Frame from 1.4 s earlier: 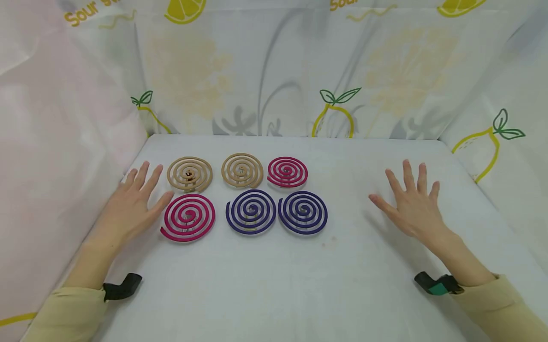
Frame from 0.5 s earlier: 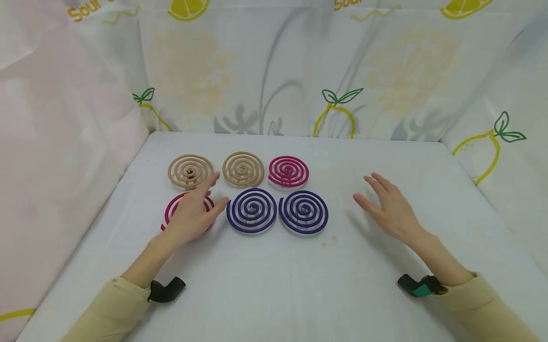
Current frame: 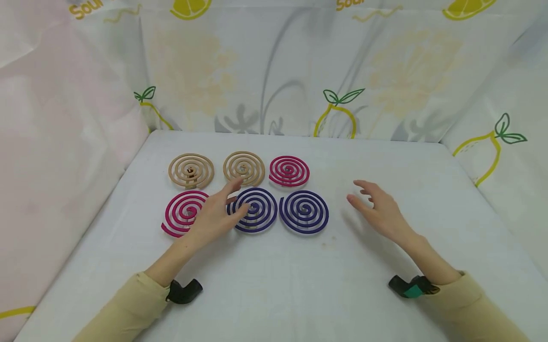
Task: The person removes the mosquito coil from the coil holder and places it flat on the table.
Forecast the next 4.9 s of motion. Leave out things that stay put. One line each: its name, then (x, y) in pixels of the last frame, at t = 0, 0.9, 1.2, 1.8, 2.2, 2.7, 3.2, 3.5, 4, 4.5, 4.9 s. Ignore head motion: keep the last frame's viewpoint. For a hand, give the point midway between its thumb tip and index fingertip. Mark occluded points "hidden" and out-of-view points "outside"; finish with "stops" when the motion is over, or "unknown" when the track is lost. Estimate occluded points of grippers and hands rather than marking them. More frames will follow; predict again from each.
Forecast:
purple mosquito coil: (304, 211) (304, 211) (304, 211) (305, 211) (309, 211) (311, 211) (311, 211) (311, 209) (313, 207) (316, 201) (319, 190)
left hand: (241, 193) (267, 202) (276, 205) (282, 207) (289, 209) (296, 209) (293, 209) (292, 208) (293, 206) (293, 200) (297, 189)
right hand: (348, 189) (329, 197) (321, 202) (320, 204) (323, 204) (326, 204) (326, 205) (325, 204) (327, 202) (330, 196) (335, 187)

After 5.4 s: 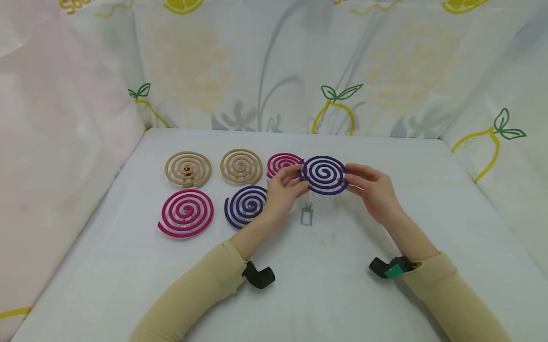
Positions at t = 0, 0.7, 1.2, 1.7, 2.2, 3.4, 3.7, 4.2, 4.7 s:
purple mosquito coil: (324, 175) (324, 160) (324, 150) (326, 140) (329, 139) (334, 154) stops
left hand: (301, 175) (299, 159) (302, 151) (304, 139) (306, 137) (313, 153) (315, 155) (318, 156) (319, 159)
right hand: (341, 170) (342, 158) (342, 150) (344, 140) (345, 140) (352, 153) stops

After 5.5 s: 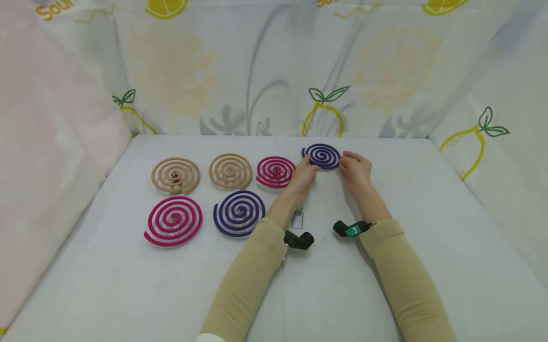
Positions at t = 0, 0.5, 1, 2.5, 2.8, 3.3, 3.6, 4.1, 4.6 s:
left hand: (310, 161) (310, 161) (311, 162) (252, 155) (252, 158) (254, 161) (255, 164) stops
right hand: (337, 155) (335, 155) (334, 155) (312, 148) (307, 153) (297, 164) (295, 169) (292, 173) (291, 172)

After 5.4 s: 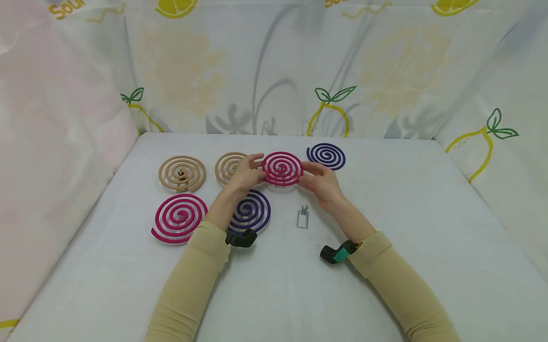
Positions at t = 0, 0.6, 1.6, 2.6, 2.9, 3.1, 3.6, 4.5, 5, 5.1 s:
pink mosquito coil: (283, 167) (284, 166) (288, 164) (306, 164) (313, 166) (319, 167) (329, 168) (333, 179) (334, 183) (333, 183)
left hand: (259, 163) (260, 162) (265, 160) (283, 159) (291, 160) (296, 162) (306, 165) (309, 175) stops
right hand: (297, 170) (299, 168) (304, 163) (324, 163) (332, 165) (337, 165) (348, 166) (353, 175) stops

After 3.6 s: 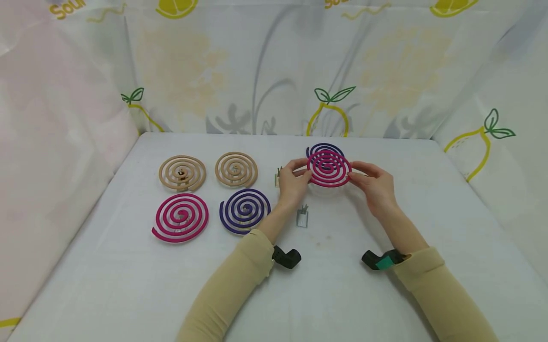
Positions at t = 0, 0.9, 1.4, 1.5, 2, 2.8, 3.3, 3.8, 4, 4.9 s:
pink mosquito coil: (329, 168) (332, 178) (333, 183) stops
left hand: (306, 165) (309, 175) (309, 178) (310, 179) (311, 179) (312, 177) (300, 173) (241, 181) (227, 183) (225, 198)
right hand: (347, 166) (352, 174) (352, 177) (352, 177) (354, 179) (353, 177) (338, 170) (288, 175) (273, 176) (259, 202)

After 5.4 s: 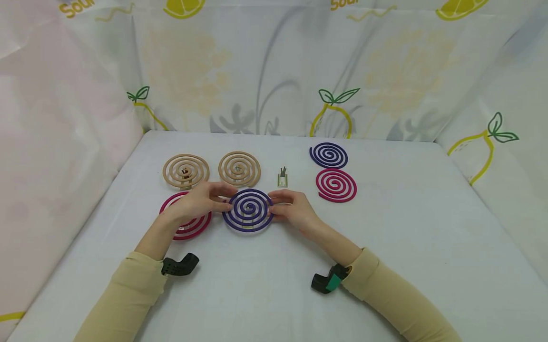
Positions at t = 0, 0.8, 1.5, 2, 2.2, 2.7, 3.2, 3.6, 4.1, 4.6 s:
purple mosquito coil: (248, 210) (249, 208) (252, 203) (257, 199) (263, 197) (284, 199) (303, 202) (317, 204) (333, 208) (345, 211)
left hand: (230, 200) (229, 203) (231, 196) (234, 193) (241, 193) (262, 194) (281, 196) (294, 200) (309, 203) (321, 207)
right hand: (264, 203) (263, 205) (267, 198) (273, 193) (279, 191) (300, 193) (321, 196) (335, 198) (350, 199) (361, 200)

